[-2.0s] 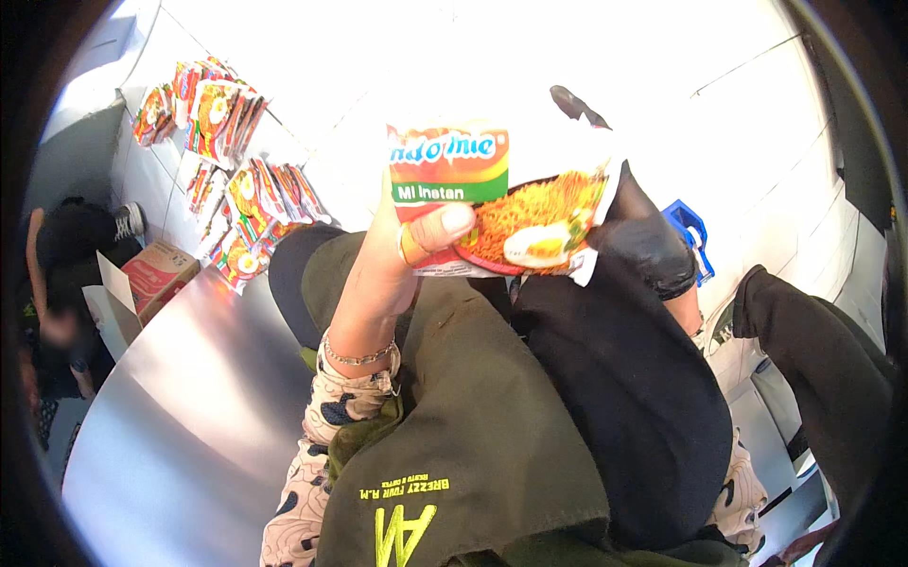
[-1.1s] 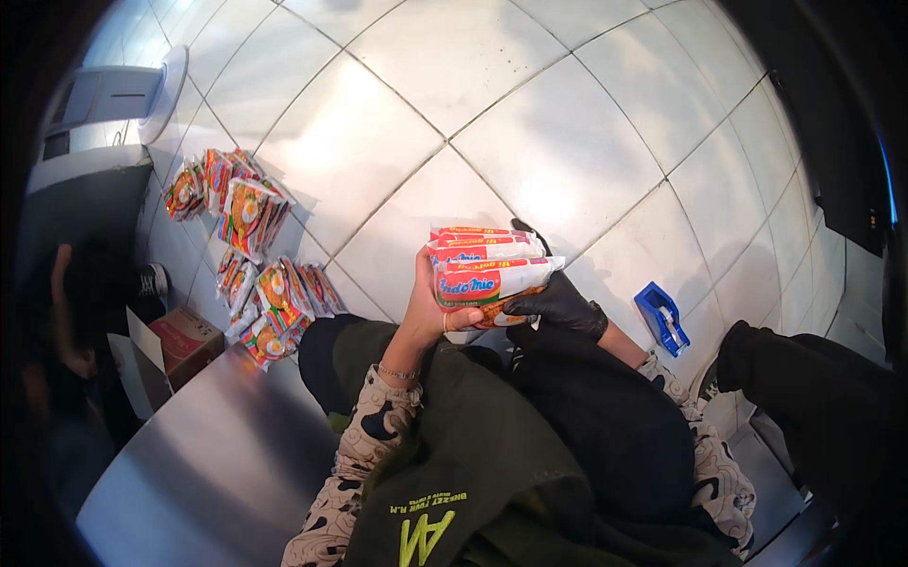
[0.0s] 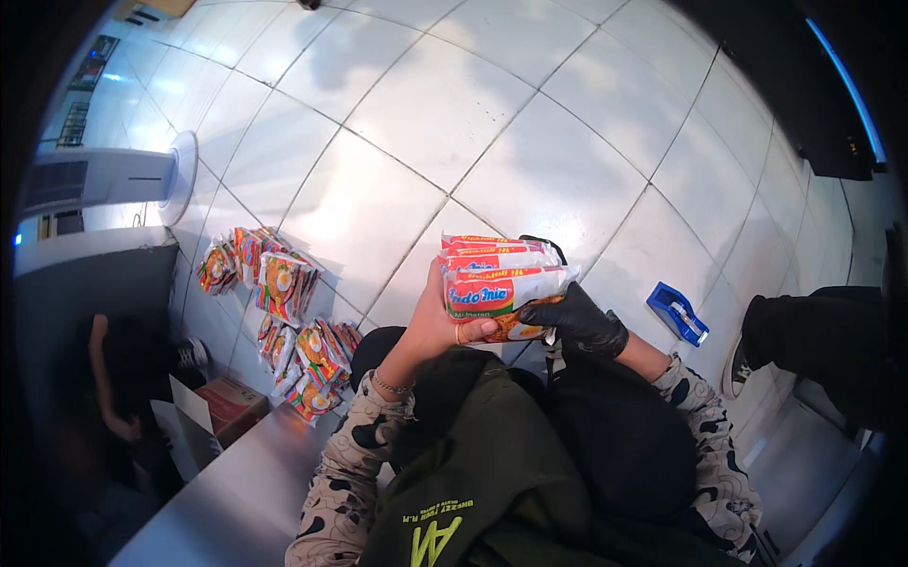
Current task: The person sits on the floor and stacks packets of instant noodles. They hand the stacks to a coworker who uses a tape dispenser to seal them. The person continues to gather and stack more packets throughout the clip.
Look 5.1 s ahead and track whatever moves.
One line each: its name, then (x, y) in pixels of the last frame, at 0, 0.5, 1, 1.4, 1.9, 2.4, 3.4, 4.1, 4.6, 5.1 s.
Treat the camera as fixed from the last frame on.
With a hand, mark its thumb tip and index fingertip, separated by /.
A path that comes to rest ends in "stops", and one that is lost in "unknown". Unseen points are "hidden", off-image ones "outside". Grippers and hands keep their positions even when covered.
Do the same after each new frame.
stack of Indomie instant noodle packets: (505, 289) (480, 409) (489, 456) (482, 388) (489, 368) (487, 357) (493, 356) (487, 370) (485, 423) (492, 444)
left hand: (496, 328)/(470, 252) (451, 417)/(443, 462) (456, 454)/(446, 497) (467, 428)/(461, 355) (467, 381)/(488, 358) (470, 365)/(490, 344) (479, 375)/(487, 336) (467, 403)/(472, 337) (486, 466)/(385, 376) (501, 494)/(486, 466)
right hand: (518, 315)/(521, 255) (521, 404)/(511, 445) (534, 471)/(514, 465) (505, 399)/(484, 351) (500, 362)/(490, 353) (500, 355)/(490, 349) (508, 353)/(496, 341) (510, 366)/(511, 317) (519, 398)/(516, 350) (512, 439)/(506, 388)

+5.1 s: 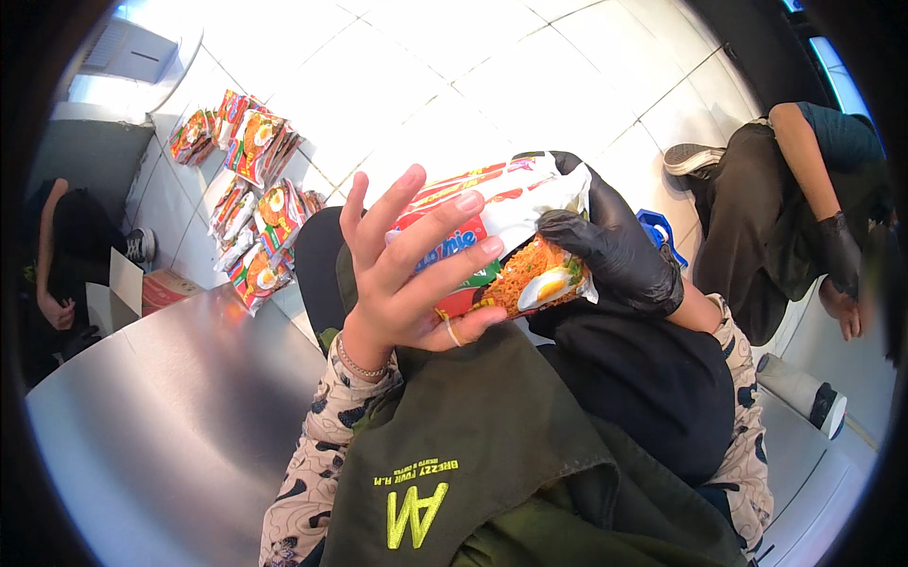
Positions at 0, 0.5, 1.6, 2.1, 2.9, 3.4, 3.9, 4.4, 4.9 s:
stack of Indomie instant noodle packets: (499, 241) (513, 249) (505, 234) (506, 232) (511, 235) (494, 223) stops
left hand: (507, 315)/(497, 248) (506, 361)/(513, 230) (451, 233)/(389, 264) (442, 225)/(378, 244) (527, 303)/(504, 194) (453, 206)/(412, 154) (453, 225)/(449, 184) (456, 218)/(454, 186) (450, 215)/(446, 179)
right hand: (532, 216)/(521, 170) (547, 203)/(535, 194) (549, 184)/(532, 185) (550, 184)/(532, 187) (530, 194)/(516, 185) (534, 182)/(526, 178) (524, 184)/(519, 184) (517, 210)/(515, 185) (519, 217)/(517, 178)

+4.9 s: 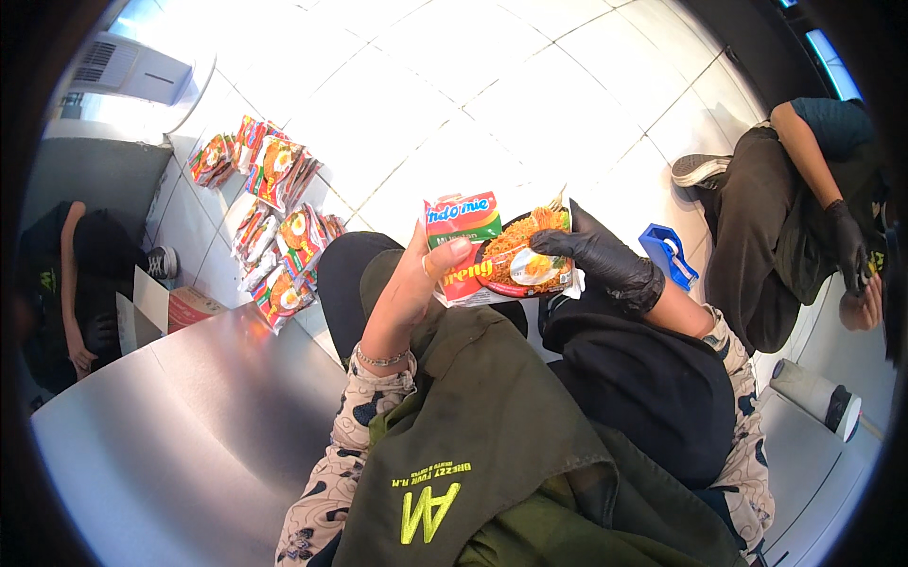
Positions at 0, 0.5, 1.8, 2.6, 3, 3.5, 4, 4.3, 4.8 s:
stack of Indomie instant noodle packets: (501, 247) (501, 248) (497, 250) (480, 252) (476, 255) stops
right hand: (528, 240)/(526, 202) (529, 242)/(525, 202) (520, 251)/(518, 210) (524, 304)/(510, 197) (531, 278)/(516, 204) (527, 268)/(511, 205) stops

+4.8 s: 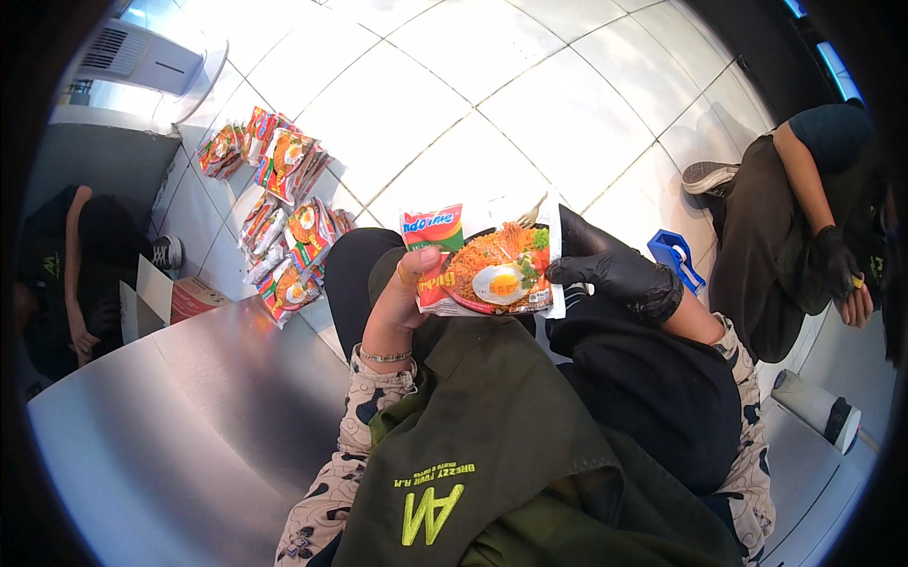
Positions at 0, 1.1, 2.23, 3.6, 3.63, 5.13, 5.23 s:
left hand: (431, 249)/(465, 232) (429, 245)/(466, 234) (430, 248)/(465, 236) (432, 250)/(465, 237) (433, 249)/(468, 237) (438, 227)/(475, 221) (440, 228)/(477, 222)
right hand: (543, 269)/(525, 206) (541, 267)/(526, 204) (541, 272)/(525, 209) (540, 270)/(523, 214) (541, 270)/(523, 215) (524, 247)/(512, 236) (530, 255)/(516, 237)

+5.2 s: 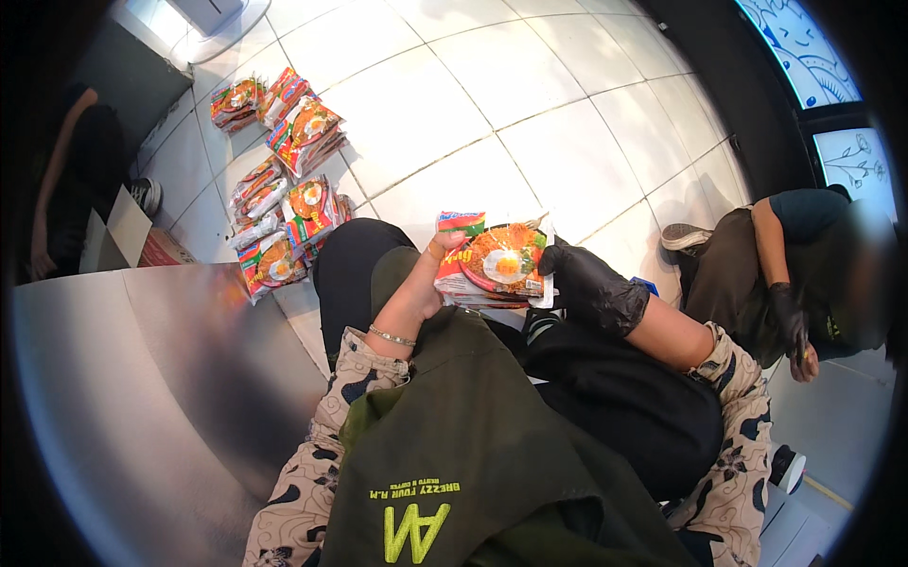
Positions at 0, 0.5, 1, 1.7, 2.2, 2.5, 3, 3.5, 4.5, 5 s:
stack of Indomie instant noodle packets: (494, 259) (497, 265) (501, 263) (503, 265) (496, 265) (496, 267) (496, 266) (498, 264) (502, 262) (516, 275)
left hand: (454, 232)/(482, 236) (462, 232)/(488, 239) (465, 231)/(490, 237) (468, 232)/(493, 239) (463, 234)/(490, 240) (462, 233)/(491, 239) (461, 233)/(491, 238) (460, 232)/(488, 235) (460, 232)/(490, 236) (483, 264)/(499, 257)
right hand: (533, 274)/(518, 256) (543, 270)/(527, 261) (546, 271)/(531, 262) (550, 274)/(534, 267) (541, 273)/(528, 267) (541, 267)/(529, 266) (541, 264)/(527, 264) (541, 266)/(524, 261) (542, 257)/(527, 251) (525, 272)/(534, 251)

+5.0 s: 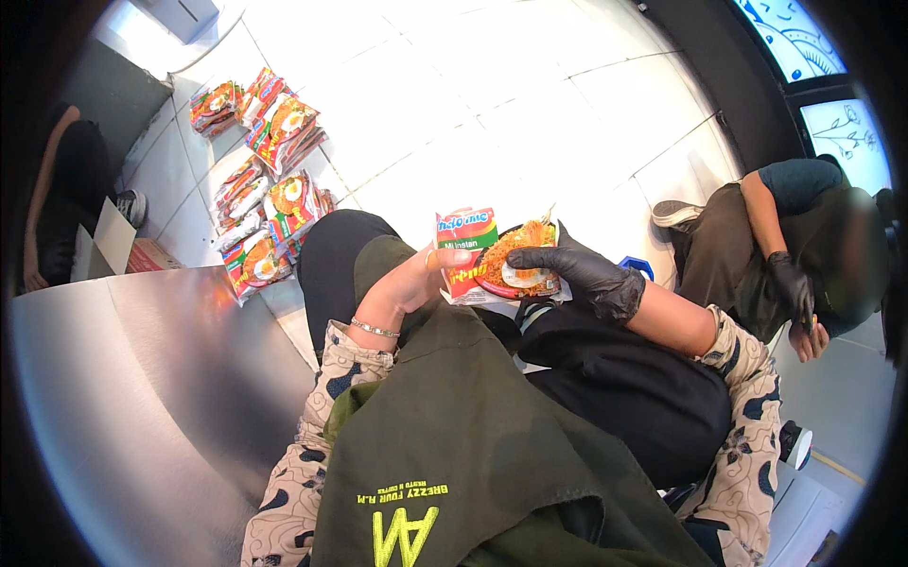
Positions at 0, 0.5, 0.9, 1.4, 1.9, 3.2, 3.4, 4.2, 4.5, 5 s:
stack of Indomie instant noodle packets: (501, 258) (502, 251) (501, 253) (499, 251) (507, 237) stops
left hand: (465, 247)/(483, 240) (464, 243)/(488, 238) (464, 242)/(487, 238) (461, 232)/(486, 230) (444, 206)/(482, 211) (445, 200)/(475, 203) stops
right hand: (510, 254)/(518, 233) (511, 250)/(509, 237) (511, 244)/(519, 230) (515, 234)/(509, 232) (544, 202)/(521, 220) stops

